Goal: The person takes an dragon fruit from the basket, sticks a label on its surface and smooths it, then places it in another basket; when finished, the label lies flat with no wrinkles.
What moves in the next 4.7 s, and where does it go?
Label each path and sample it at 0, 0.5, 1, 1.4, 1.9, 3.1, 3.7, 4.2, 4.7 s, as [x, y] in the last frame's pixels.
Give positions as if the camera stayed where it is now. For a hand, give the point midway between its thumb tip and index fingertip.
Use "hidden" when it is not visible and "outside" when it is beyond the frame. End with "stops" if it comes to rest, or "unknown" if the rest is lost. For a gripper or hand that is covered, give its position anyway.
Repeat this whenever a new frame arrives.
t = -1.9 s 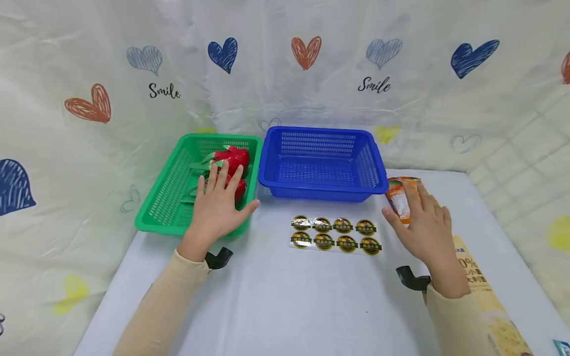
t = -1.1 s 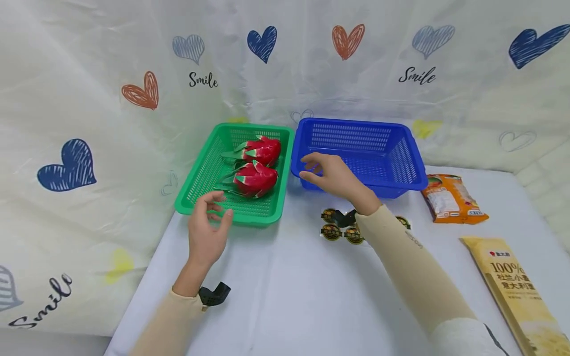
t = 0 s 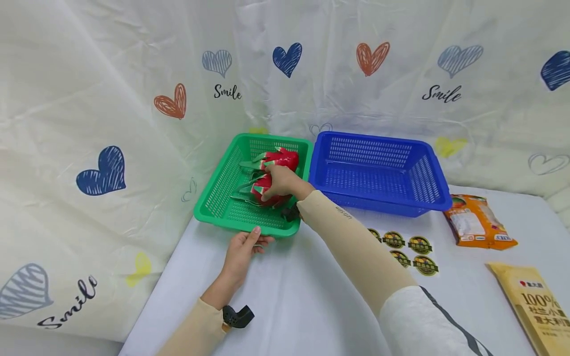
red dragon fruit: [269, 191] [268, 194] [267, 185] [291, 179] [341, 204] [391, 287] [386, 287] [394, 289] [394, 289]
left hand: [272, 233] [268, 230] [269, 231] [267, 230] [267, 230] [268, 229] [268, 229] [291, 238] [348, 233]
right hand: [270, 185] [269, 190] [269, 180] [299, 175] [355, 203] [405, 286] [395, 286] [408, 278] [425, 278]

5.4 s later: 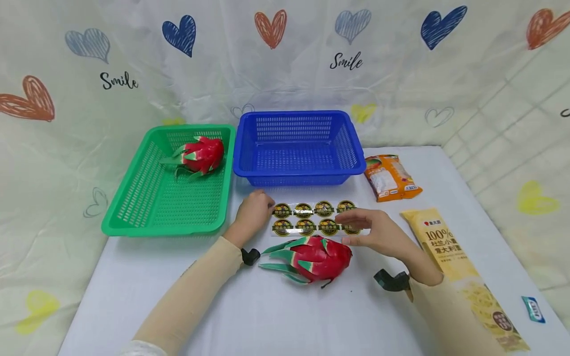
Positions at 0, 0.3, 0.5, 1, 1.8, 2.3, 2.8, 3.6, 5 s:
round gold and black label: [281, 211] [281, 211] [281, 211] [295, 212] [298, 205] [304, 205] [311, 204] [336, 245] [320, 251]
sheet of gold labels: [314, 219] [319, 220] [325, 221] [329, 221] [331, 215] stops
left hand: [282, 207] [285, 209] [289, 209] [296, 208] [294, 204] [294, 203] [293, 202] [332, 251] [316, 254]
right hand: [346, 229] [331, 208] [320, 204] [307, 207] [312, 201] [317, 202] [322, 200] [346, 233] [337, 254]

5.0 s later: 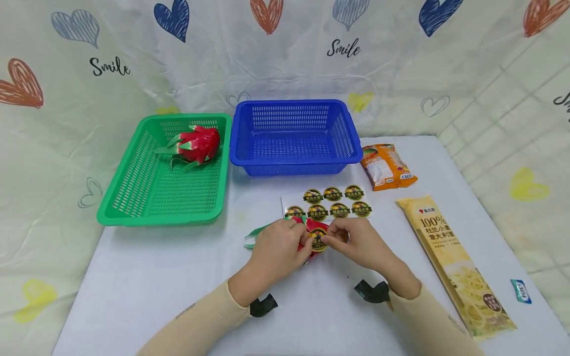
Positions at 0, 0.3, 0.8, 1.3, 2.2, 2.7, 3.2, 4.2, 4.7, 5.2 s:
red dragon fruit: [310, 239] [310, 239] [310, 239] [310, 239] [310, 239] [310, 239] [310, 239] [298, 241] [290, 242] [287, 239]
round gold and black label: [317, 240] [318, 242] [319, 244] [319, 244] [317, 245] [316, 245] [316, 243] [317, 244] [308, 247] [309, 242]
left hand: [313, 243] [317, 247] [320, 253] [315, 245] [313, 243] [314, 250] [314, 254] [278, 192] [237, 143] [240, 150]
right hand: [334, 243] [337, 245] [338, 250] [337, 247] [337, 243] [339, 249] [337, 252] [313, 239] [300, 241] [302, 236]

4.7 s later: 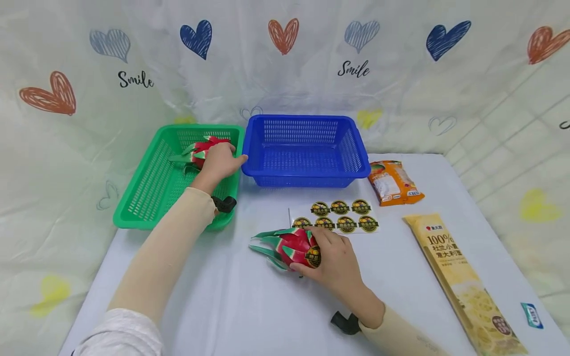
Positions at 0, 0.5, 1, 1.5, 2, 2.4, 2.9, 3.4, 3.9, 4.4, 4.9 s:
red dragon fruit: [297, 248] [296, 247] [305, 201] [302, 156] [301, 148] [303, 150] [303, 148] [304, 147] stops
round gold and black label: [313, 256] [315, 251] [331, 201] [325, 147] [313, 132] [313, 133] [313, 133] [314, 134] stops
left hand: [248, 153] [251, 159] [250, 158] [250, 160] [250, 162] [250, 163] [251, 165] [251, 163] [251, 161] [241, 162] [217, 212]
right hand: [306, 250] [309, 245] [323, 197] [317, 152] [312, 141] [313, 140] [314, 137] [317, 137] [322, 133] [325, 132] [309, 136]

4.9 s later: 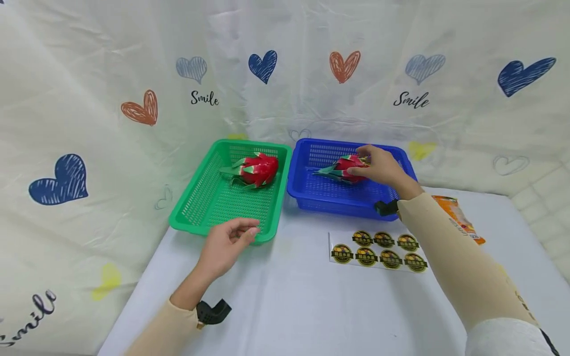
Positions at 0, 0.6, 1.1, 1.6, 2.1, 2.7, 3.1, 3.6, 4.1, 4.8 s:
red dragon fruit: [257, 170] [257, 170] [253, 171] [255, 174] [275, 167] [338, 222] [366, 270] [378, 282] [386, 284] [386, 284]
left hand: [266, 227] [251, 239] [251, 241] [252, 241] [252, 241] [252, 239] [251, 238] [252, 236] [276, 245] [362, 233]
right hand: [360, 160] [283, 160] [260, 167] [262, 173] [283, 163] [347, 221] [377, 267] [388, 279] [398, 268] [394, 235]

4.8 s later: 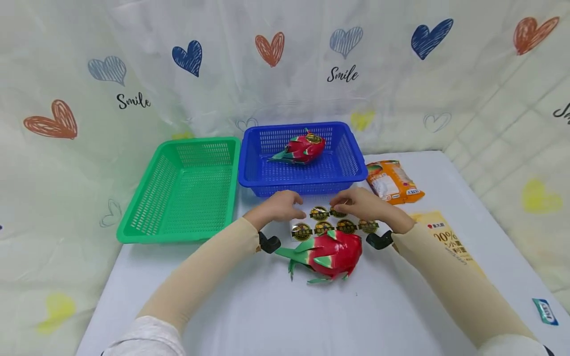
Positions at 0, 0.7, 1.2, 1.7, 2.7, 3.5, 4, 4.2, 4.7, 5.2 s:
round gold and black label: [319, 213] [320, 214] [327, 205] [329, 203] [344, 206] [348, 253] stops
left hand: [312, 211] [309, 214] [310, 209] [310, 208] [321, 205] [346, 254] [342, 258] [345, 255] [346, 258] [347, 261]
right hand: [341, 207] [329, 210] [338, 202] [342, 202] [355, 201] [360, 249] [363, 250] [364, 249] [367, 252] [369, 256]

